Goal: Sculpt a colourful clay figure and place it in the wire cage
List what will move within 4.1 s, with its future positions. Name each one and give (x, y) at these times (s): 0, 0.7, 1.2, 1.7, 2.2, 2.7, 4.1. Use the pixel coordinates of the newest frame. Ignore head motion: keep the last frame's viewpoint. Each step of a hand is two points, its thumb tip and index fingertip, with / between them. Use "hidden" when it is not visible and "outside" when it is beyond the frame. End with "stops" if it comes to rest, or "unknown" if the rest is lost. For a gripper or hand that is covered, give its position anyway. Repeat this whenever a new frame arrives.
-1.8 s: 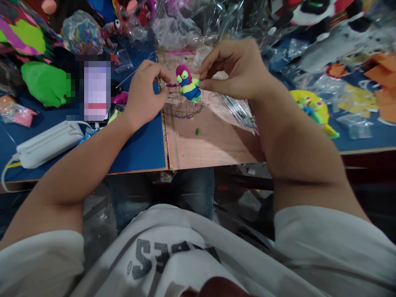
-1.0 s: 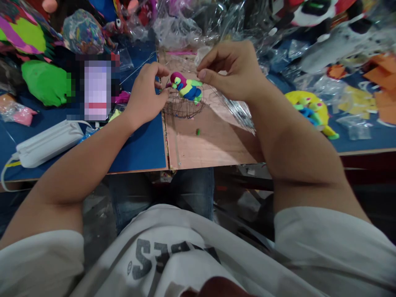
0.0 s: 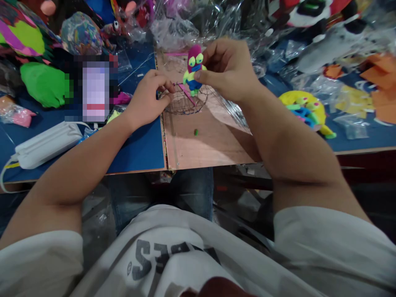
clay figure with magenta head and blue body: (194, 71) (200, 58) (213, 35) (200, 55) (198, 58) (200, 57) (200, 61)
left hand: (174, 99)/(171, 94) (174, 97)/(172, 94) (177, 93)/(171, 90) (183, 73)/(177, 74) (187, 80)/(173, 80) (180, 76)/(172, 76) (188, 78)/(177, 75)
right hand: (189, 84)/(202, 68) (195, 72)/(208, 59) (210, 41)/(222, 44) (200, 60)/(201, 56) (199, 60)/(202, 61) (202, 57)/(202, 60) (191, 70)/(213, 54)

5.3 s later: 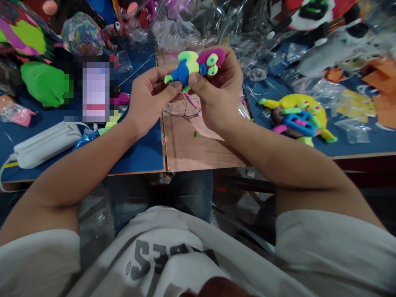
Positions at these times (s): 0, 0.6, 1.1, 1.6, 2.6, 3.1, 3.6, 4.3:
clay figure with magenta head and blue body: (194, 68) (192, 68) (193, 66) (193, 66) (204, 61) (193, 83) (195, 79) (194, 89)
left hand: (187, 85)/(179, 80) (179, 83)/(174, 81) (180, 78)/(172, 76) (166, 76)/(166, 65) (166, 99)/(172, 90) (174, 108)/(175, 81) (188, 110)/(189, 82) (176, 108)/(191, 90)
right hand: (186, 76)/(205, 63) (186, 83)/(200, 62) (187, 75)/(208, 47) (179, 75)/(202, 25) (204, 52)/(208, 51) (188, 80)/(206, 60) (198, 73)/(207, 58) (194, 85)/(195, 65)

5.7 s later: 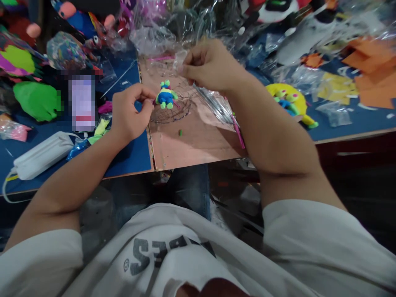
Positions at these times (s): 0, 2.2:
left hand: (153, 99)/(153, 101) (114, 146)/(109, 137)
right hand: (180, 73)/(185, 77) (185, 207)/(188, 211)

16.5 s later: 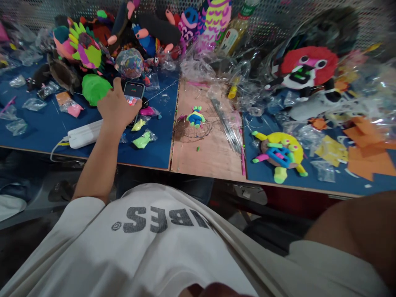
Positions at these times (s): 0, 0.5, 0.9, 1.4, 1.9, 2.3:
left hand: (140, 99)/(117, 79) (131, 121)/(126, 110) (133, 123)/(129, 111) (130, 122)/(124, 113) stops

